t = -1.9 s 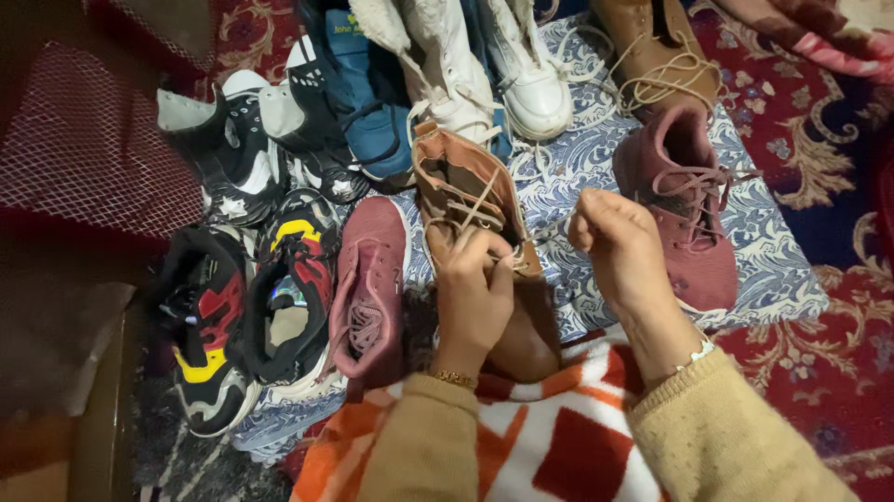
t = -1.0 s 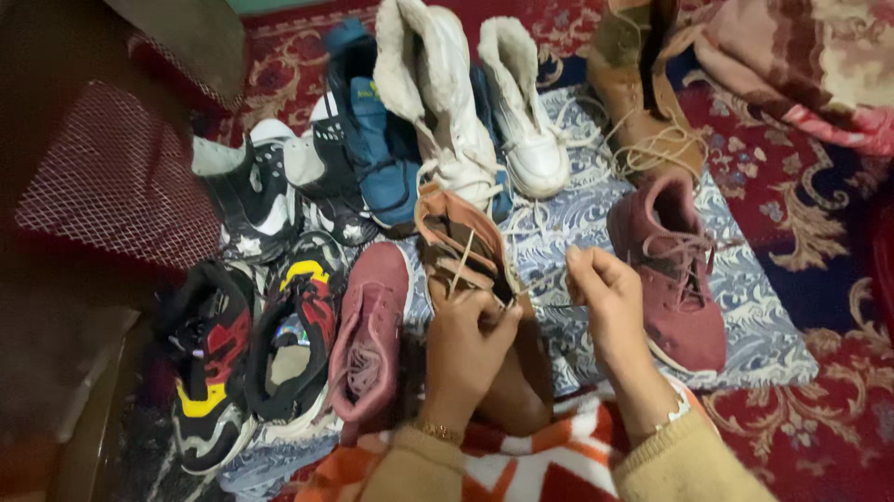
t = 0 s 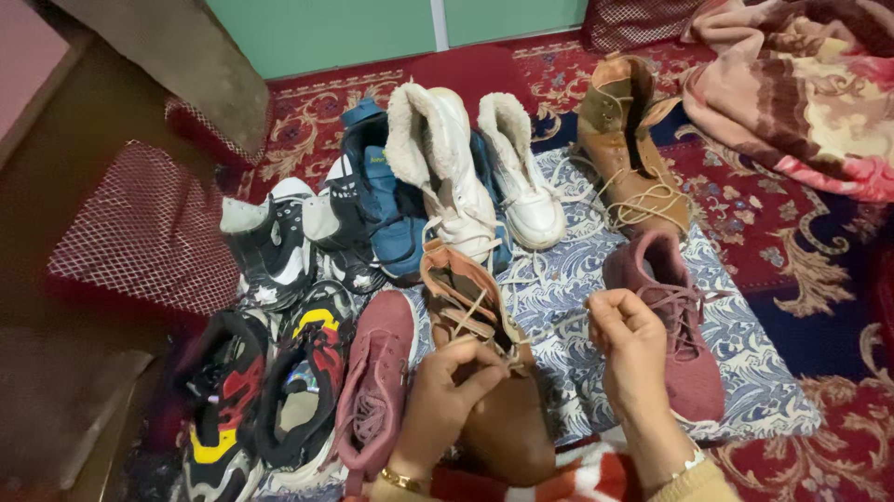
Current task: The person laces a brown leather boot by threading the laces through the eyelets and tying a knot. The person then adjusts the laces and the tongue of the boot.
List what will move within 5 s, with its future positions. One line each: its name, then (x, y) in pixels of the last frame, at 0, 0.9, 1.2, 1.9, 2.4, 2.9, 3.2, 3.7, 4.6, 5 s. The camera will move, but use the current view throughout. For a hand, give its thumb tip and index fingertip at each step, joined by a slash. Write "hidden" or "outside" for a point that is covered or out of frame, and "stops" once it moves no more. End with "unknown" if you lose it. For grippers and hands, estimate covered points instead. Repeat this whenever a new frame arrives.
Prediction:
brown leather boot: (489, 365) (471, 370) (467, 370) (471, 369) (470, 372) (474, 361) (476, 356) (481, 351) (480, 364) (491, 360)
tan boot lace: (517, 351) (491, 357) (486, 358) (487, 360) (487, 359) (492, 355) (495, 355) (502, 352) (483, 361) (485, 363)
left hand: (504, 371)/(503, 375) (439, 342)/(425, 368) (428, 342)/(421, 365) (436, 357)/(430, 369) (431, 357)/(425, 367) (435, 348)/(427, 361) (449, 352)/(443, 353) (477, 359)/(453, 373) (378, 344)/(392, 366) (472, 404)/(468, 404)
right hand: (597, 300)/(592, 306) (592, 303)/(594, 297) (580, 309)/(579, 299) (569, 318)/(568, 305) (564, 320)/(562, 309) (566, 316)/(560, 307) (566, 316)/(559, 308) (564, 316)/(558, 307) (547, 326)/(543, 325) (509, 328)/(521, 312)

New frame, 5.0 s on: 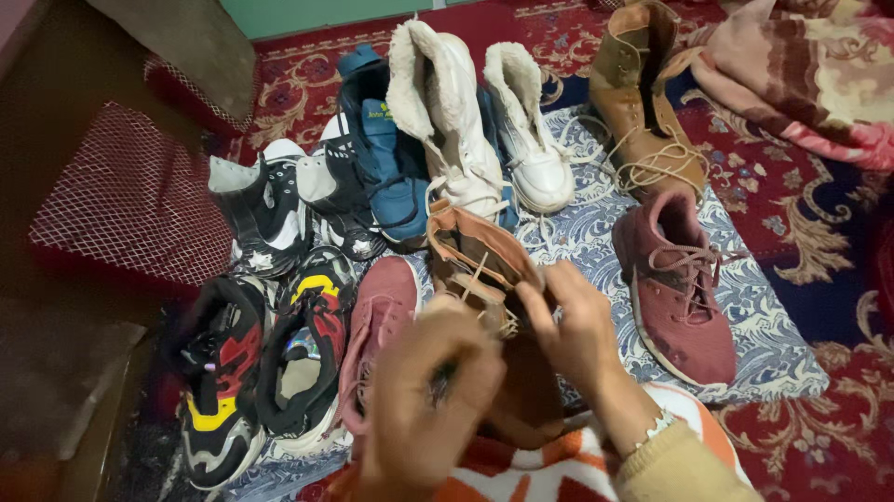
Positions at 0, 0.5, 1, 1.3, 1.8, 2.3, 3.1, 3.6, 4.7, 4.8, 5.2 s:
brown leather boot: (499, 323) (510, 320) (481, 323) (480, 322) (488, 327) (492, 319) (494, 317) (501, 323) (496, 304) stops
tan boot lace: (500, 321) (516, 328) (490, 324) (488, 326) (510, 327) (529, 320) (564, 308) (527, 327) (542, 314) stops
left hand: (488, 363)/(482, 364) (482, 305)/(490, 301) (461, 295)/(467, 280) (455, 293)/(458, 286) (453, 288)/(453, 280) (460, 286)/(459, 278) (461, 286)/(461, 277) (468, 289)/(468, 278) (535, 326)/(531, 319) (533, 328)/(532, 329) (523, 325)/(521, 317)
right hand: (517, 290)/(529, 273) (556, 275)/(555, 266) (507, 329)/(507, 313) (512, 327)/(507, 317) (578, 355)/(584, 370) (638, 321)/(638, 355) (788, 260)/(778, 308) (689, 253)/(679, 278) (538, 316)/(547, 292) (535, 320)/(546, 293) (534, 311)/(549, 286)

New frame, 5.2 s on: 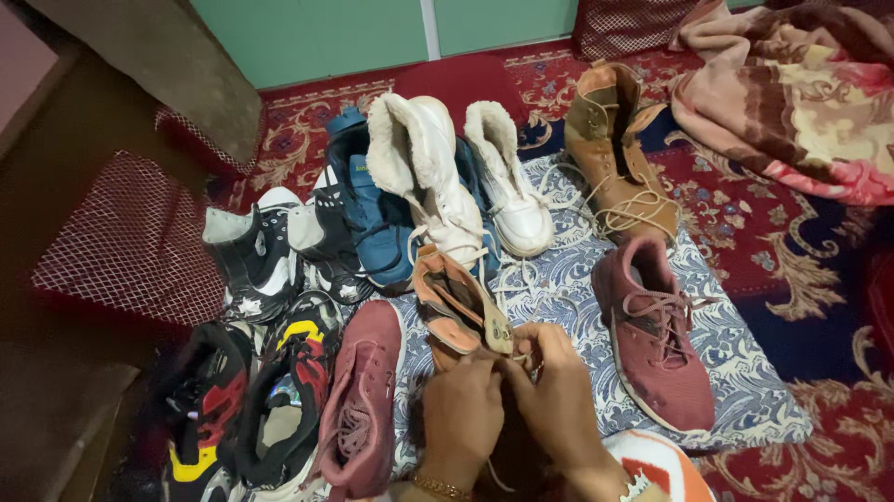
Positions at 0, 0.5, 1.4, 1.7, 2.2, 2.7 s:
brown leather boot: (475, 349) (475, 350) (479, 363) (484, 367) (489, 370) (481, 369)
tan boot lace: (508, 361) (505, 371) (464, 359) (451, 357) (450, 379) (431, 417)
left hand: (496, 372)/(495, 364) (504, 386)/(496, 386) (399, 364)/(415, 364) (341, 346)/(364, 344) (305, 342)/(315, 305) (278, 447)/(342, 406)
right hand: (506, 358)/(520, 334) (517, 351)/(523, 336) (518, 352)/(526, 338) (520, 350)/(529, 337) (527, 352)/(534, 341) (522, 355)/(537, 351)

